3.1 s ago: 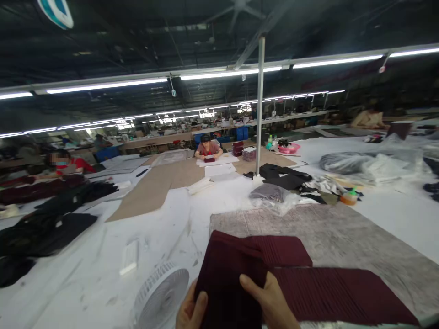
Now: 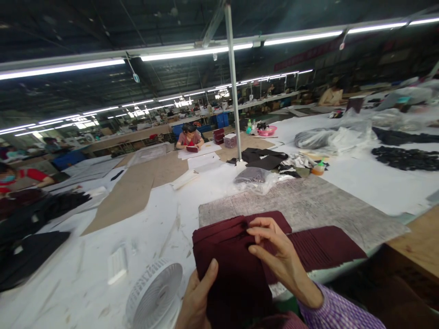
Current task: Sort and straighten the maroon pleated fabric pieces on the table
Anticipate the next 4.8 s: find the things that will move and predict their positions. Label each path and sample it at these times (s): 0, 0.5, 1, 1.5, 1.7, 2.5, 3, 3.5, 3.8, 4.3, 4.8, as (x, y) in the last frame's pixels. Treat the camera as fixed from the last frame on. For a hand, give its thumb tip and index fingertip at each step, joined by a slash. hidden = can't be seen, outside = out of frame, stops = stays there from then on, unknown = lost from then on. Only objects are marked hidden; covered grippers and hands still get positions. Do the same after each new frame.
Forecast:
stack of maroon fabric pieces: (231, 272) (235, 274) (234, 273) (238, 272) (235, 270) (226, 260) (224, 259) (218, 258) (225, 255) (229, 257) (229, 257)
left hand: (216, 256)/(212, 239) (222, 260)/(215, 242) (222, 260)/(216, 243) (233, 260)/(235, 249) (231, 256)/(234, 247) (217, 247)/(217, 236) (228, 254)/(233, 251) unknown
right hand: (251, 246)/(249, 235) (259, 240)/(255, 241) (264, 246)/(260, 250) (244, 257)/(243, 248) (242, 252)/(245, 251) (248, 242)/(247, 233) (231, 255)/(231, 246) (247, 246)/(244, 249) (240, 263)/(239, 256) (238, 256)/(237, 252) (239, 256)/(241, 256)

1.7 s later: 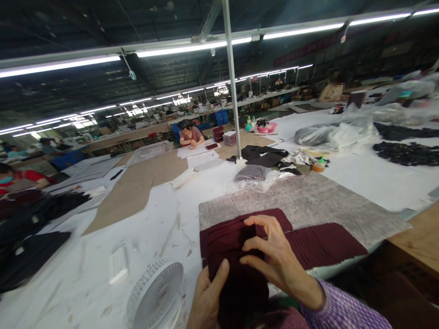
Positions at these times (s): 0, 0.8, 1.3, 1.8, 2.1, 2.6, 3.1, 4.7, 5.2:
stack of maroon fabric pieces: (235, 272) (226, 261) (224, 260) (218, 260) (226, 257) (229, 259) (229, 258) (214, 258) (209, 259)
left hand: (231, 258)/(234, 248) (217, 249)/(217, 236) (229, 256)/(234, 252) unknown
right hand: (243, 253)/(246, 252) (249, 242)/(247, 233) (231, 256)/(232, 247) (247, 246)/(245, 249) (240, 264)/(240, 257) (238, 257)/(237, 253) (240, 257)/(242, 257) (244, 249)/(241, 255) unknown

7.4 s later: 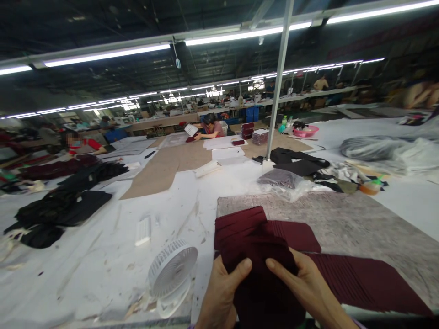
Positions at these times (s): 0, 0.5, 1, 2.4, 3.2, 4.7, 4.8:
left hand: (252, 258)/(251, 239) (244, 251)/(241, 232) (245, 258)/(245, 245) (241, 266)/(245, 256) (242, 268)/(242, 254) (243, 267)/(242, 280) (243, 267)/(241, 281)
right hand: (264, 261)/(259, 253) (262, 257)/(259, 256) (266, 259)/(268, 254) (277, 250)/(266, 245) (287, 255)/(273, 247) (278, 275)/(273, 276) (279, 275)/(272, 275)

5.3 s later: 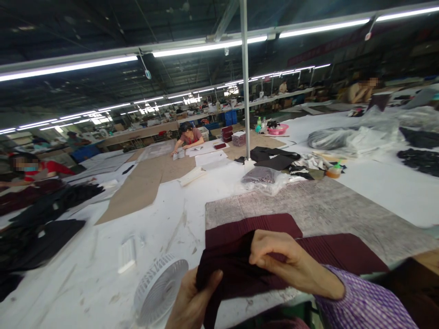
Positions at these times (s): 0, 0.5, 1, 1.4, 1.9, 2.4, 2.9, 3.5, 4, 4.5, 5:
stack of maroon fabric pieces: (230, 268) (219, 264) (216, 259) (229, 263) (232, 264) (234, 266) (233, 267) (234, 267) (231, 275) (230, 268) (227, 266)
left hand: (222, 268)/(226, 277) (211, 262)/(212, 255) (209, 255)/(209, 244) (219, 256)/(223, 246) (199, 250)/(214, 235) (193, 246)/(212, 231) (189, 252)/(208, 237) (226, 265)/(220, 243) (227, 273)/(227, 253) (221, 264)/(222, 247) (221, 266)/(220, 245)
right hand: (255, 261)/(251, 267) (255, 281)/(231, 262) (236, 273)/(230, 256) (238, 252)/(234, 250) (241, 247)/(243, 256) (243, 246)/(245, 258) (237, 246)/(240, 257) (238, 250)/(234, 256) (237, 261)/(234, 232) (236, 249)/(240, 256) (234, 241)/(230, 239)

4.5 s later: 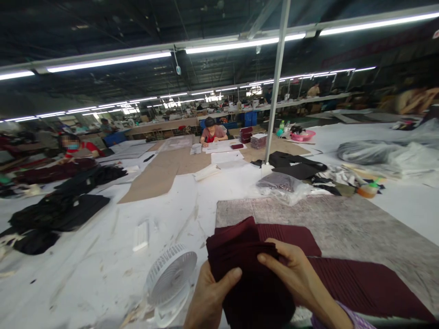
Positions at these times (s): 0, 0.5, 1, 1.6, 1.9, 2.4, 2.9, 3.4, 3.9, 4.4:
stack of maroon fabric pieces: (249, 273) (247, 270) (239, 267) (239, 267) (241, 269) (237, 268) (239, 269) (250, 275) (250, 277) (265, 274)
left hand: (242, 268)/(241, 249) (243, 269)/(241, 247) (236, 261)/(238, 249) (236, 264)/(240, 253) (235, 262)/(237, 253) (229, 258)/(231, 250) (235, 256)/(237, 253) (242, 266)/(242, 252) (243, 265)/(241, 251) (258, 263)/(256, 252)
right hand: (257, 255)/(260, 263) (255, 246)/(250, 243) (256, 257)/(255, 238) (256, 263)/(254, 251) (259, 270)/(253, 258) (256, 268)/(253, 258) (256, 265)/(253, 262) (256, 261)/(248, 246) (258, 258)/(257, 240) (281, 256)/(275, 232)

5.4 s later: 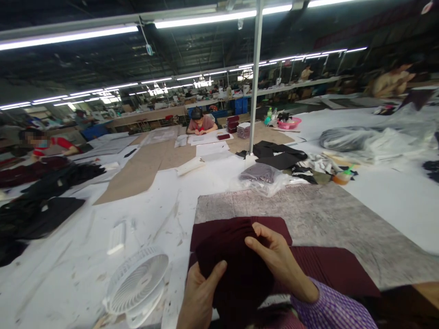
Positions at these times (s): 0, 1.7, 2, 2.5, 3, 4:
stack of maroon fabric pieces: (237, 265) (344, 266) (345, 267) (352, 269) (354, 270) (355, 271)
left hand: (226, 258)/(224, 243) (322, 261)/(327, 257) (321, 267)/(334, 261) (323, 268)/(333, 264) (325, 268)/(334, 262) (325, 269)/(335, 261)
right hand: (245, 236)/(253, 247) (334, 229)/(336, 235) (331, 238)/(334, 242) (350, 248)/(346, 243) (357, 251)/(356, 248) (362, 253)/(359, 248)

